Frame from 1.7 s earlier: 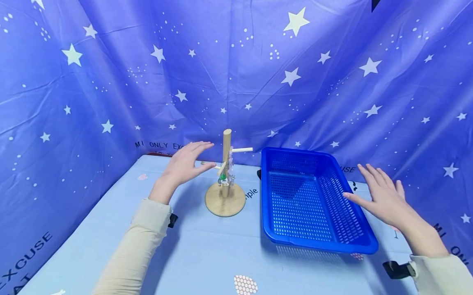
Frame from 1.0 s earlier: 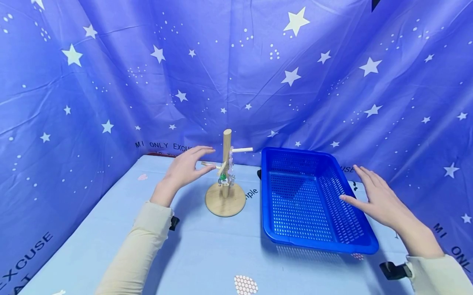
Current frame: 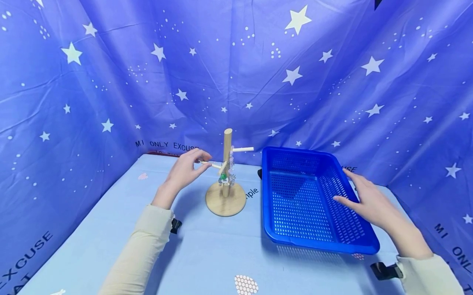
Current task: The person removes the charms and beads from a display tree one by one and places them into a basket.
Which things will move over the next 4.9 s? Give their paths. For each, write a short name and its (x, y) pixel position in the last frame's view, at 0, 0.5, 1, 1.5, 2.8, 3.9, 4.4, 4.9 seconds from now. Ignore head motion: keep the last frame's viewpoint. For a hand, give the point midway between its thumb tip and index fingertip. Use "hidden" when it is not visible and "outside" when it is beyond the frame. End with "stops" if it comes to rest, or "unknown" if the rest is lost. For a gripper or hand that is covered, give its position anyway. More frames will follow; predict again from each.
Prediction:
right hand: (345, 184) (335, 181) (319, 179) (302, 177) (268, 163) (242, 138) (241, 143) (247, 145)

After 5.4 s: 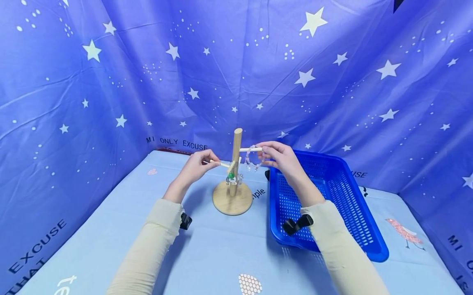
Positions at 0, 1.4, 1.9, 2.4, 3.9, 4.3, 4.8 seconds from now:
pale purple bead bracelet: (253, 158) (265, 157) (272, 159) (278, 162) (283, 169) (284, 178) (286, 179)
right hand: (263, 146) (275, 148) (283, 150) (289, 153) (294, 163) (294, 173) (297, 175)

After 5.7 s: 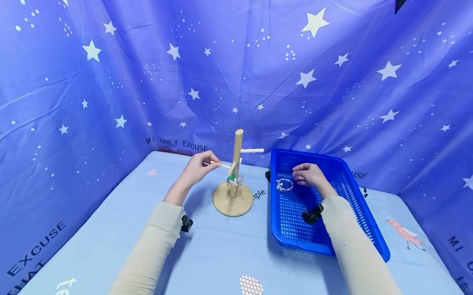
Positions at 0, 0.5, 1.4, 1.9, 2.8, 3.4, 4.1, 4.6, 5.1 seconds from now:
right hand: (298, 172) (291, 166) (272, 165) (260, 166) (243, 169) (242, 167) (241, 168) (239, 169) (238, 171)

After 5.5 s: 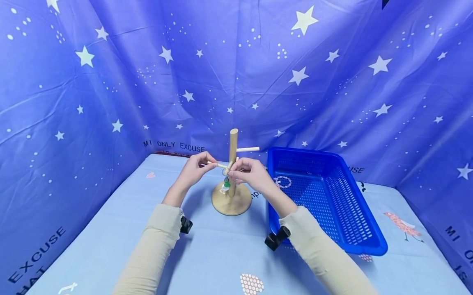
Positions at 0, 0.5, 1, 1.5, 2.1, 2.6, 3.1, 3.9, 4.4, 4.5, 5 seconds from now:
green and white charm keychain: (226, 184) (226, 185) (225, 187) (233, 186) (243, 184) (251, 181) (258, 179) (269, 175) (277, 173) (278, 173) (297, 172)
right hand: (233, 172) (233, 174) (233, 176) (239, 175) (249, 174) (258, 171) (266, 168) (279, 164) (291, 162) (293, 162) (303, 167)

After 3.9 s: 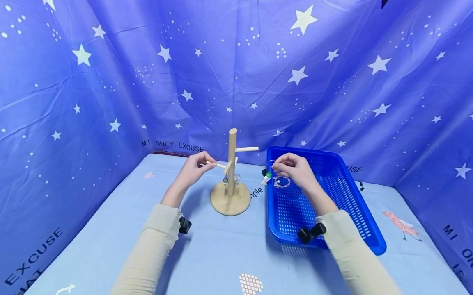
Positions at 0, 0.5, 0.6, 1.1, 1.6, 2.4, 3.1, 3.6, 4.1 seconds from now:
green and white charm keychain: (268, 175) (276, 173) (277, 173) (297, 172) (297, 179) (301, 185) (299, 194) stops
right hand: (278, 164) (290, 162) (292, 162) (302, 166) (305, 170) (312, 177) (308, 170) (297, 167) (287, 169)

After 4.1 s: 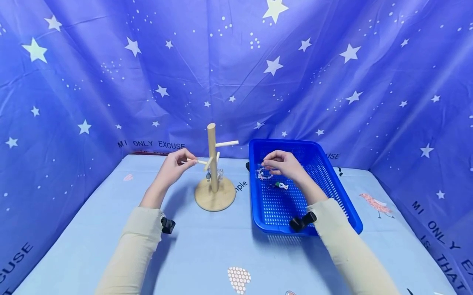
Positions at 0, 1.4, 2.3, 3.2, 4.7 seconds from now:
blue charm keychain: (208, 175) (208, 175) (208, 175) (208, 175) (218, 194)
left hand: (198, 161) (216, 135) (215, 138) (210, 142) (202, 132)
right hand: (268, 161) (254, 179) (233, 174) (223, 174) (231, 179)

